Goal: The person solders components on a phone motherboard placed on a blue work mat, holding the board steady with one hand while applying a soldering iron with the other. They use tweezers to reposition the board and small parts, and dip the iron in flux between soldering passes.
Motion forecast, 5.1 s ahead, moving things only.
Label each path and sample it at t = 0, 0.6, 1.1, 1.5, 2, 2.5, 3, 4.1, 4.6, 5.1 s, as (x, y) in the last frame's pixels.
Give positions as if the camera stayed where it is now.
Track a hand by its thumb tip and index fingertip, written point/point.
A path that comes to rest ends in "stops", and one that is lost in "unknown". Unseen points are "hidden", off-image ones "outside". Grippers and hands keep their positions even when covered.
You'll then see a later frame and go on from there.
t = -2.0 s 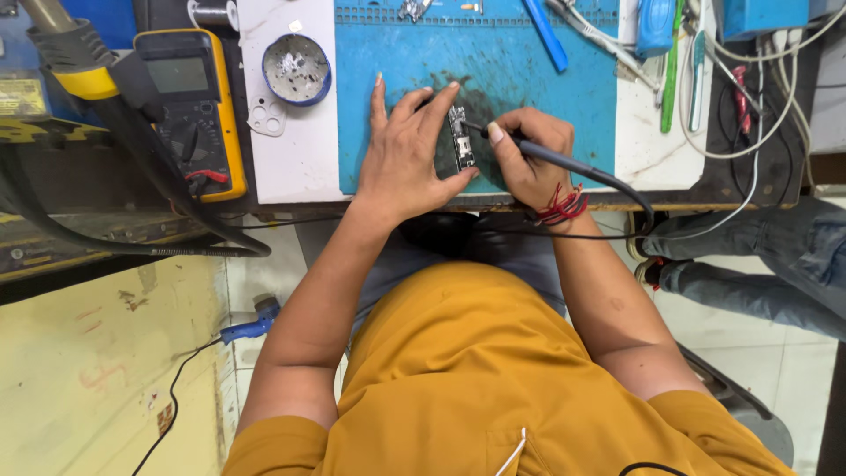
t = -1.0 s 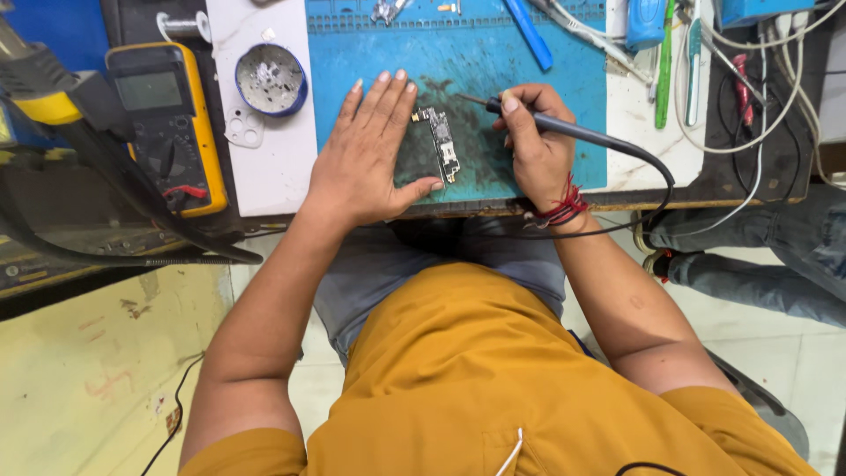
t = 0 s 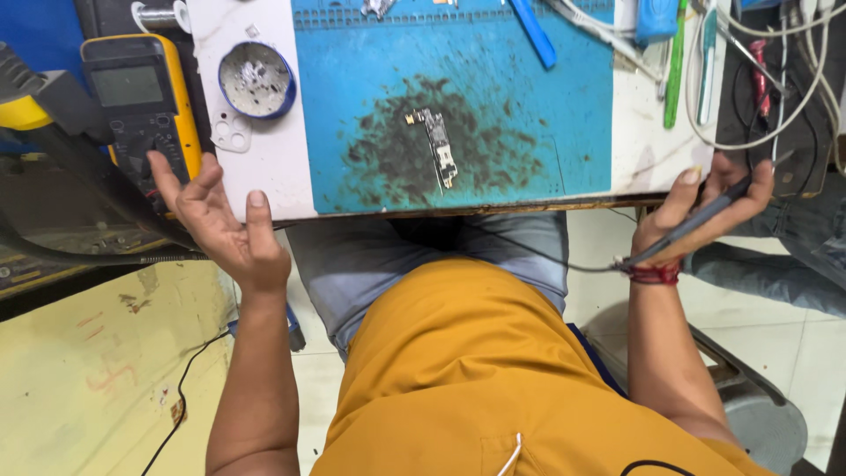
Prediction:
soldering iron: (714, 208) (672, 285) (524, 216) (542, 204) (562, 207) (560, 216) (560, 212) (542, 225) (539, 227) (536, 226)
phone motherboard: (440, 147) (440, 147) (440, 147) (440, 147) (460, 197) (479, 196) (481, 190) (466, 204) stops
white marble-patterned work board: (453, 93) (463, 155) stops
left hand: (253, 195)/(222, 177) (368, 224)/(344, 201) unknown
right hand: (696, 163)/(778, 158) (659, 263)/(684, 214) (525, 228)/(522, 167) (512, 188)/(520, 160) (528, 189)/(522, 189) (522, 195)/(521, 198) (521, 188)/(522, 191) (502, 201)/(505, 204) stops

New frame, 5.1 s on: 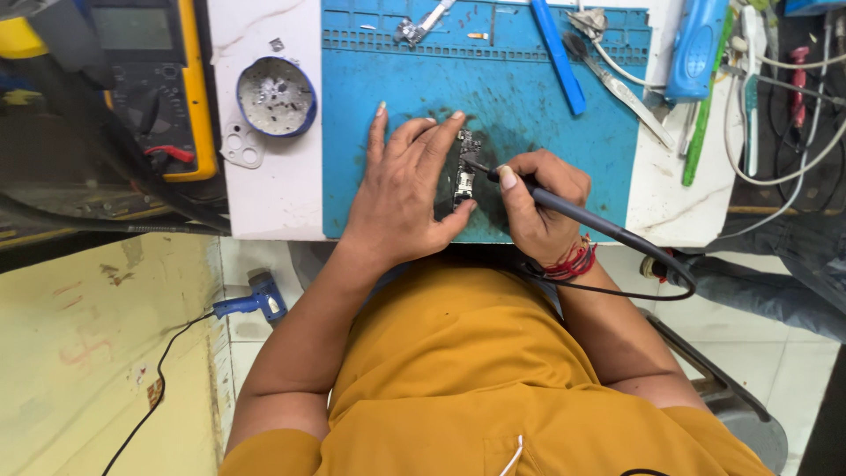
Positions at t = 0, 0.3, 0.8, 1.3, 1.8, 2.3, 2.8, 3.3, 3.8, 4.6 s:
soldering iron: (545, 198) (541, 193) (541, 188) (525, 197) (522, 195) (523, 197) (523, 192) (522, 192) (527, 195) (513, 199)
phone motherboard: (467, 167) (460, 164) (447, 161) (444, 149) (443, 144) (444, 145) (444, 142) (445, 143) (449, 143) (441, 142)
left hand: (471, 205)/(457, 110) (466, 202)/(454, 106) (448, 197)/(444, 109) (435, 169)/(441, 116) (437, 164)/(441, 107) stops
right hand: (506, 168)/(509, 172) (503, 164)/(506, 169) (506, 156)/(509, 152) (489, 168)/(494, 171) (484, 165)/(487, 167) (483, 166)/(488, 167) (484, 164)/(489, 165) (485, 164)/(490, 165) (487, 165)/(492, 166) (480, 163)/(484, 163)

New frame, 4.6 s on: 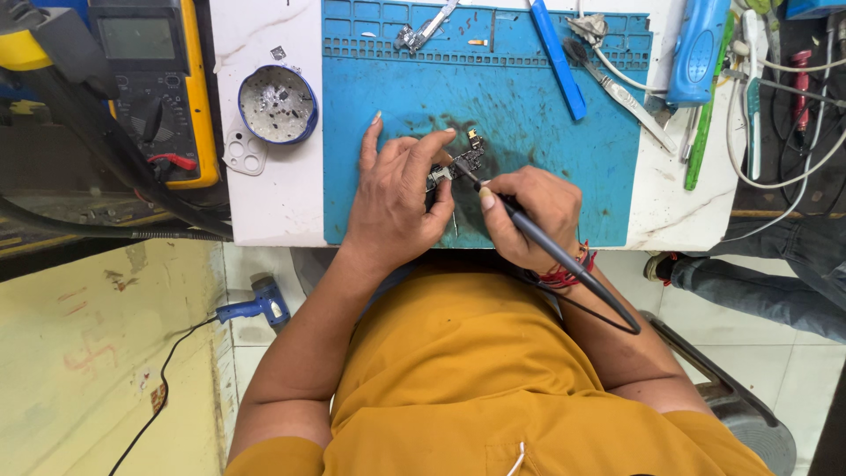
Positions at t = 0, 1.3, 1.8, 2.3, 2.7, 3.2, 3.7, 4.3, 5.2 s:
soldering iron: (522, 222) (526, 219) (526, 217) (536, 200) (542, 204) (535, 203) (536, 206) stops
right hand: (489, 188)/(493, 187) (490, 183)/(496, 184) (491, 180)/(497, 180) (497, 174)/(519, 158) (502, 179)/(508, 175) (494, 176)/(500, 173) stops

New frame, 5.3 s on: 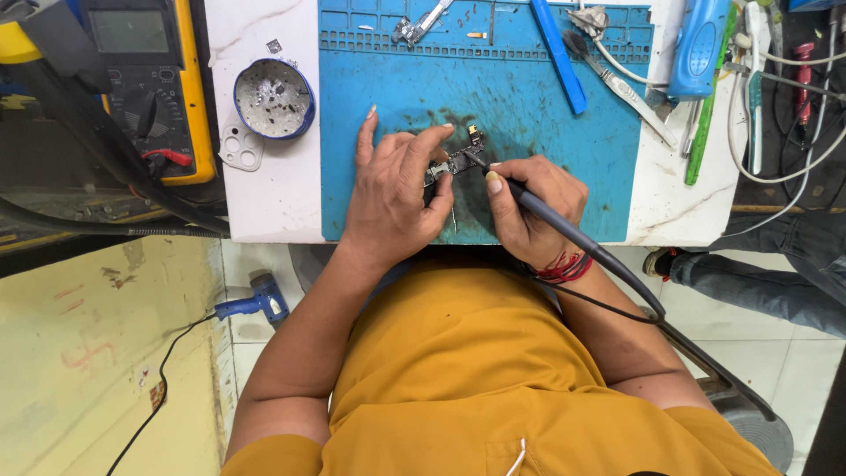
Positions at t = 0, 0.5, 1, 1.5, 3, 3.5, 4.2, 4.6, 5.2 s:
left hand: (447, 179)/(447, 125) (448, 180)/(447, 125) (448, 178)/(448, 124) (449, 180)/(448, 127) (450, 182)/(449, 130) (450, 179)/(445, 163) stops

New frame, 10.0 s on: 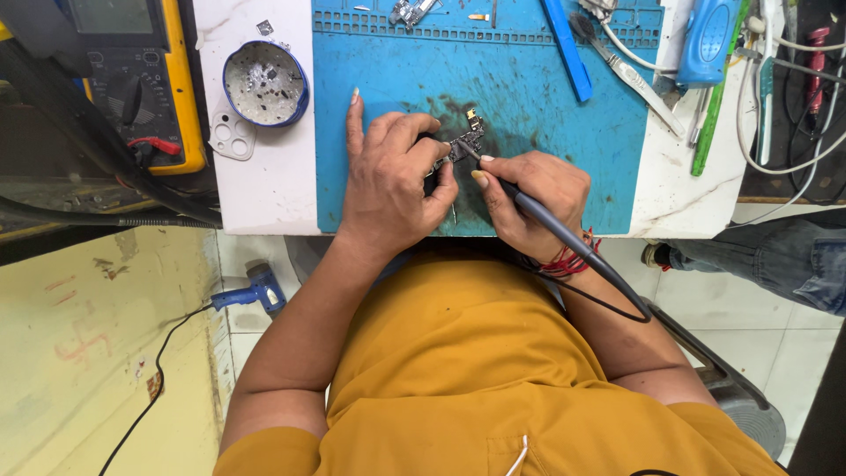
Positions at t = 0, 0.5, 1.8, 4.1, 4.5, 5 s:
soldering iron: (525, 202) (525, 204) (594, 188) (601, 215) (581, 206) (546, 207)
metal tweezers: (424, 7) (424, 7) (424, 7) hidden (352, 122) (191, 136)
right hand: (478, 173)/(486, 161) (483, 174)/(493, 166) (535, 145)/(542, 157) (552, 165)/(558, 174) (533, 163)/(544, 164) (502, 165)/(516, 152)

